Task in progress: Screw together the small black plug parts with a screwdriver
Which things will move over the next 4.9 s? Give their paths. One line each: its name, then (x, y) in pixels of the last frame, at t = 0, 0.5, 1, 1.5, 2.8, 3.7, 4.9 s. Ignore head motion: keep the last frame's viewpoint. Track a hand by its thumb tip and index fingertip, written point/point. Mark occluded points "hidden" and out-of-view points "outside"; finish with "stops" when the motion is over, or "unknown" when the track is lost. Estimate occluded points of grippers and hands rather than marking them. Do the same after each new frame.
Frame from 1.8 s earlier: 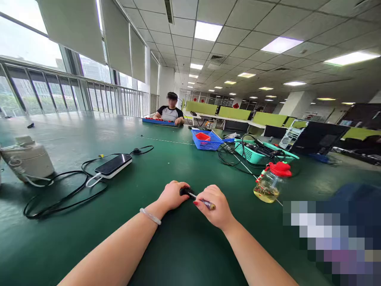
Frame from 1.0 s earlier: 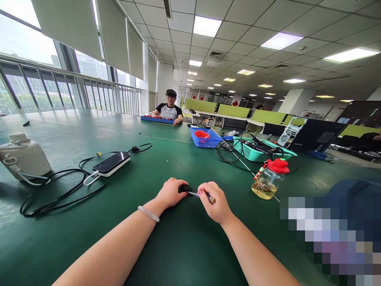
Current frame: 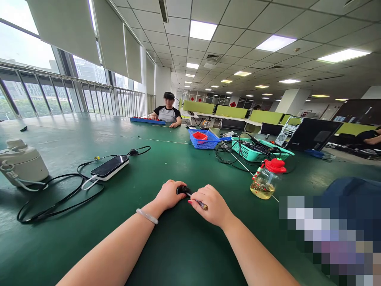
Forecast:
clear-handled screwdriver: (198, 203) (197, 203) (198, 201) (199, 201) (199, 197) (204, 187) (203, 191)
small black plug insert: hidden hidden hidden hidden (188, 186) (192, 179) (192, 179)
right hand: (191, 199)/(195, 206) (191, 199)/(196, 207) (192, 199)/(194, 204) (192, 199)/(194, 204) (193, 196)/(195, 201) (205, 184)/(204, 186) (200, 190)/(198, 194)

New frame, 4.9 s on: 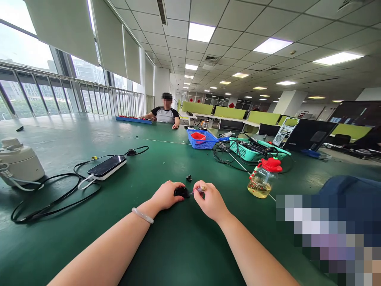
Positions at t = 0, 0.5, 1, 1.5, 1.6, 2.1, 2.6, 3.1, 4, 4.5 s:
clear-handled screwdriver: (199, 190) (193, 195) (196, 193) (200, 190) (199, 191) (195, 195) (195, 193) (196, 191) (201, 182) (199, 183)
left hand: (182, 199)/(184, 187) (186, 200)/(187, 189) (185, 201)/(185, 191) (186, 205)/(183, 186) (184, 208)/(186, 184) (185, 209)/(186, 190) (184, 204)/(188, 187) (184, 203)/(188, 189) (172, 191)/(176, 186) (181, 193)/(181, 186)
right hand: (197, 189)/(195, 193) (192, 196)/(190, 199) (196, 191)/(193, 195) (200, 186)/(199, 191) (198, 188)/(197, 193) (193, 194)/(192, 197) (192, 191)/(192, 196) (194, 190)/(192, 194) (201, 183)/(198, 182) (199, 184)/(195, 180)

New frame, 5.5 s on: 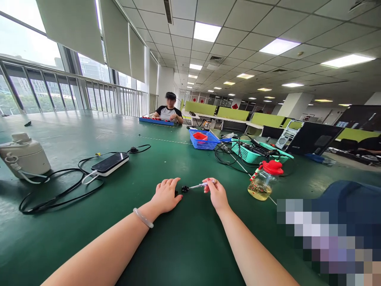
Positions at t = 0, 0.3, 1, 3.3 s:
left hand: (180, 195)/(180, 178) (185, 203)/(184, 178) (183, 197)/(183, 191) (96, 197)/(82, 205)

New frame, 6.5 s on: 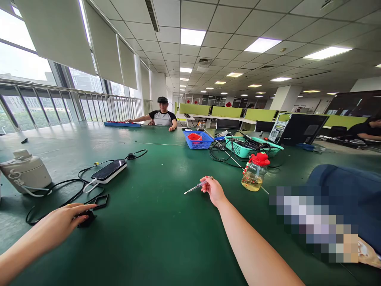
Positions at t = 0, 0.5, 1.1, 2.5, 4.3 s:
left hand: (87, 211)/(97, 205) (84, 206)/(93, 200) (89, 209)/(91, 205) (89, 215)/(95, 209) (89, 224)/(94, 212)

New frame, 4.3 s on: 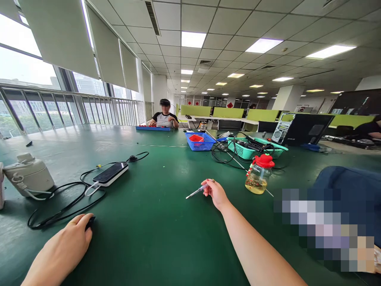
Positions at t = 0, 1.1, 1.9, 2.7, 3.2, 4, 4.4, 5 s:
clear-handled screwdriver: (198, 191) (206, 191) (197, 198) (189, 215) (192, 209) stops
black plug housing: (90, 223) (184, 195) stops
left hand: (90, 228)/(95, 215) (180, 196)/(190, 183) (182, 198)/(185, 192) stops
right hand: (206, 179)/(203, 185) (207, 174)/(209, 184) (195, 194)/(193, 200) (183, 214)/(188, 219) (188, 205)/(188, 211) (188, 203)/(190, 209) stops

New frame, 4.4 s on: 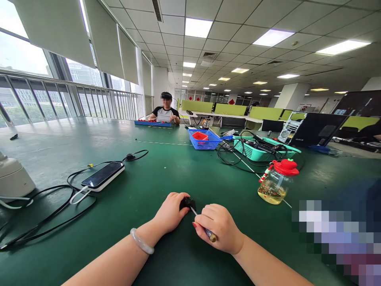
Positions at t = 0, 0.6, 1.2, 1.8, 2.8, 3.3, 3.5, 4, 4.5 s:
clear-handled screwdriver: (204, 226) (203, 225) (204, 225) (204, 225) (212, 205) (212, 199) (210, 198) (207, 194) (207, 195)
right hand: (196, 221)/(199, 228) (196, 221)/(199, 228) (197, 220)/(199, 228) (198, 219)/(199, 226) (210, 197)/(208, 209) (210, 189)/(208, 200) (210, 189)/(207, 199) (212, 188)/(207, 190) (210, 192)/(205, 193)

